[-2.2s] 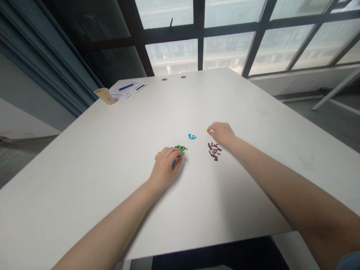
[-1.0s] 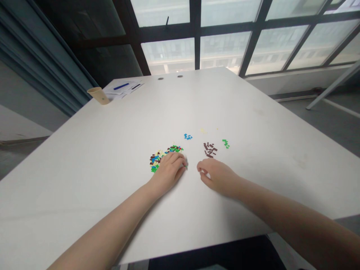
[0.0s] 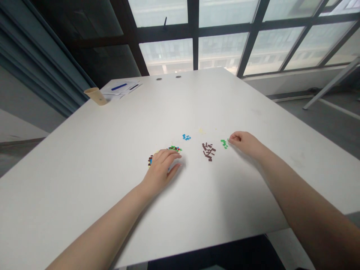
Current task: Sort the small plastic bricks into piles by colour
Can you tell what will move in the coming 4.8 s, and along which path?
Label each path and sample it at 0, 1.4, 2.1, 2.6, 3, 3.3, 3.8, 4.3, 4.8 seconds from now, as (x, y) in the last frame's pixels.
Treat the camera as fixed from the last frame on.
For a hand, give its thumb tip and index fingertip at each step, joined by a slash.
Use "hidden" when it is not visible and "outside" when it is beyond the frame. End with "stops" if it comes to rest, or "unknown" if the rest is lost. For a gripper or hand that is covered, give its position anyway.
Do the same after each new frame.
long green brick: hidden hidden hidden hidden hidden hidden (182, 160) (186, 163) (189, 166)
right hand: (229, 142)/(230, 144) (230, 143)/(228, 144) (231, 139)/(229, 141) (228, 139)/(228, 142) (208, 154)/(209, 160) (206, 157)/(207, 161) (201, 162)/(200, 165) (200, 164)/(199, 165) (192, 169)/(190, 167)

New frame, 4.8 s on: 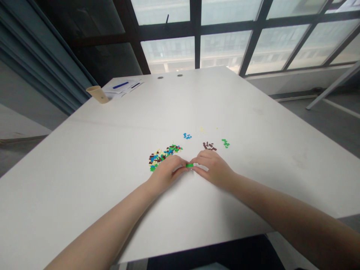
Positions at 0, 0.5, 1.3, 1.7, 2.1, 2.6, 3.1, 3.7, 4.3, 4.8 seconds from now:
long green brick: (190, 166) (234, 138) (231, 143) stops
left hand: (188, 169)/(187, 167) (180, 162)/(180, 158) (171, 158)/(174, 159) (172, 158)/(175, 160) (179, 161)/(183, 163) (194, 171)/(193, 176) (200, 185)/(199, 186) (196, 181)/(196, 182) (176, 164)/(176, 162) (185, 167)/(187, 170)
right hand: (193, 168)/(191, 166) (235, 140)/(235, 140) (209, 169)/(216, 175) (207, 171)/(214, 177) (201, 169)/(201, 170) (194, 174)/(191, 172) (199, 153)/(198, 154) (200, 149)/(201, 151) (195, 173)/(199, 176) (193, 170)/(192, 168)

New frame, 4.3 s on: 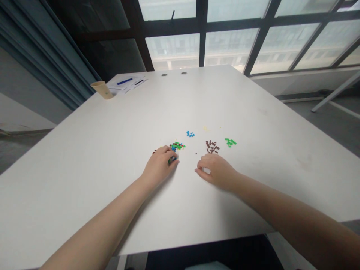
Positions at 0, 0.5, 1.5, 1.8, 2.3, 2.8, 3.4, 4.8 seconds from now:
pale yellow brick: hidden (190, 163) (208, 128) (207, 129) (207, 129) hidden hidden hidden
small blue brick: hidden hidden hidden hidden (175, 160) (189, 164) (193, 135) (194, 134)
left hand: (178, 161)/(178, 159) (187, 164)/(189, 167) (176, 162)/(177, 159) (174, 161)/(177, 160) (174, 162)/(176, 161) (186, 166)/(186, 166) (171, 157)/(171, 157) (174, 155)/(178, 154)
right hand: (197, 170)/(201, 174) (195, 168)/(194, 165) (211, 128)/(210, 129) (212, 130)/(208, 130) (196, 171)/(194, 174) (191, 167)/(190, 165) (195, 134)/(195, 134) (192, 176)/(197, 179)

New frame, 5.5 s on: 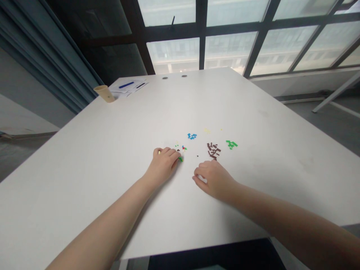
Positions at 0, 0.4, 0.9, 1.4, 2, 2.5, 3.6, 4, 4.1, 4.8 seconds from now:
green brick: (181, 159) (181, 159) (189, 163) (202, 155) (233, 141) (233, 141) (233, 141) hidden hidden hidden
tiny pale yellow brick: hidden hidden hidden hidden hidden hidden (193, 167) (216, 134) (223, 128) (223, 129)
left hand: (177, 159)/(181, 159) (178, 159)/(181, 161) (186, 163)/(184, 164) (187, 165)/(188, 163) (178, 158)/(181, 158) (182, 162)/(185, 161) (190, 169)/(190, 169) (193, 174)/(194, 172) (195, 181)/(198, 179) (173, 158)/(177, 156)
right hand: (195, 177)/(199, 180) (195, 177)/(199, 180) (196, 170)/(192, 164) (207, 156)/(206, 156) (235, 139)/(235, 140) (212, 153)/(211, 157) (195, 171)/(192, 171) (217, 135)/(216, 136) (224, 129)/(222, 128) (218, 141)/(215, 141)

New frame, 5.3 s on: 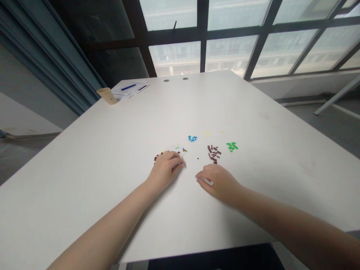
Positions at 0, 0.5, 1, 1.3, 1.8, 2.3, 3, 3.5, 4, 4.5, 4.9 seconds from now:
small blue brick: hidden hidden hidden hidden hidden (190, 169) hidden hidden (200, 139) (196, 139) hidden
left hand: (184, 166)/(186, 165) (196, 178)/(196, 182) (188, 168)/(191, 169) (185, 164)/(188, 164) (176, 164)/(179, 163) (187, 169)/(190, 169) (188, 171)/(191, 173) (188, 171)/(191, 173) (185, 169)/(189, 170) (171, 158)/(176, 158) (179, 161)/(181, 158)
right hand: (199, 180)/(197, 180) (196, 183)/(193, 180) (236, 144)/(235, 143) (241, 144)/(240, 143) (211, 171)/(206, 173) (204, 171)/(200, 169) (219, 185)/(218, 182) (219, 186)/(218, 191) (203, 141)/(203, 141) (202, 141)/(200, 139) (200, 190)/(202, 192)

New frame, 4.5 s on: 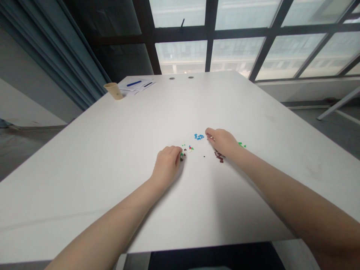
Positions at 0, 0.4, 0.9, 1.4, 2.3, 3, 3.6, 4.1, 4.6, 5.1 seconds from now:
small brown brick: hidden hidden (200, 165) (205, 172) (230, 155) stops
left hand: (179, 154)/(183, 154) (185, 157)/(187, 155) (197, 167)/(200, 164) (202, 172)/(205, 173) (177, 150)/(181, 147) (182, 155)/(184, 156) (203, 171)/(204, 174) (187, 157)/(189, 156) (181, 154)/(185, 153) (190, 157)/(191, 158)
right hand: (209, 139)/(206, 137) (207, 186)/(208, 188) (206, 174)/(203, 169) (207, 174)/(206, 175) (235, 156)/(233, 158) (217, 174)/(217, 179) (207, 175)/(204, 173) (209, 172)/(208, 172) (215, 169)/(214, 169) (210, 178)/(209, 183)

